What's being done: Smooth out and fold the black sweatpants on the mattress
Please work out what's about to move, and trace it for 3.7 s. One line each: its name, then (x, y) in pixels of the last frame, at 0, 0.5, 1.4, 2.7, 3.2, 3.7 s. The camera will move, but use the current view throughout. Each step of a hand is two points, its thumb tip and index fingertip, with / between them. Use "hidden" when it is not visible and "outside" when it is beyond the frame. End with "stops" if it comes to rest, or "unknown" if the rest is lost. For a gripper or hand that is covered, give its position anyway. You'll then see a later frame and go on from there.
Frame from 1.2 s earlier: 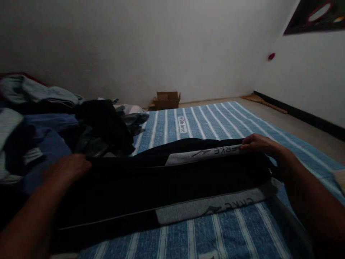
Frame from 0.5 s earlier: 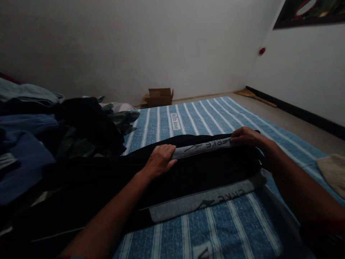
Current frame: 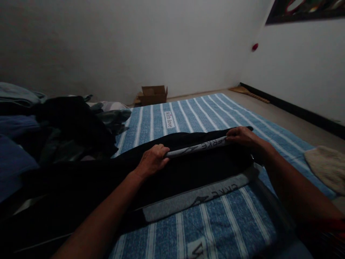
black sweatpants with gray side stripes: (151, 189) (153, 178) (163, 169) (159, 171) (156, 170) (162, 173)
left hand: (167, 158)/(169, 153) (168, 153)/(162, 155) (165, 145)/(161, 149) (158, 138)/(156, 142) (153, 134)/(153, 135) (158, 160)/(158, 162)
right hand: (227, 139)/(227, 141) (230, 136)/(227, 136) (244, 132)/(235, 126) (238, 131)/(232, 127) (242, 129)/(239, 129) (247, 141)/(242, 141)

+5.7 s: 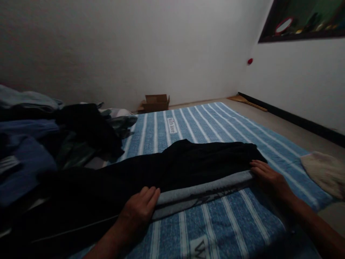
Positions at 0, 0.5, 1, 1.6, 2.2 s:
black sweatpants with gray side stripes: (154, 176) (152, 180) (149, 173) (150, 174) (150, 190)
left hand: (151, 199)/(161, 192) (155, 205)/(161, 197) (151, 192)/(157, 187) (151, 194)/(155, 194) (158, 174)/(151, 179)
right hand: (257, 174)/(250, 172) (260, 179)/(254, 174) (258, 173)/(253, 170) (261, 172)/(256, 170) (247, 158)/(248, 158)

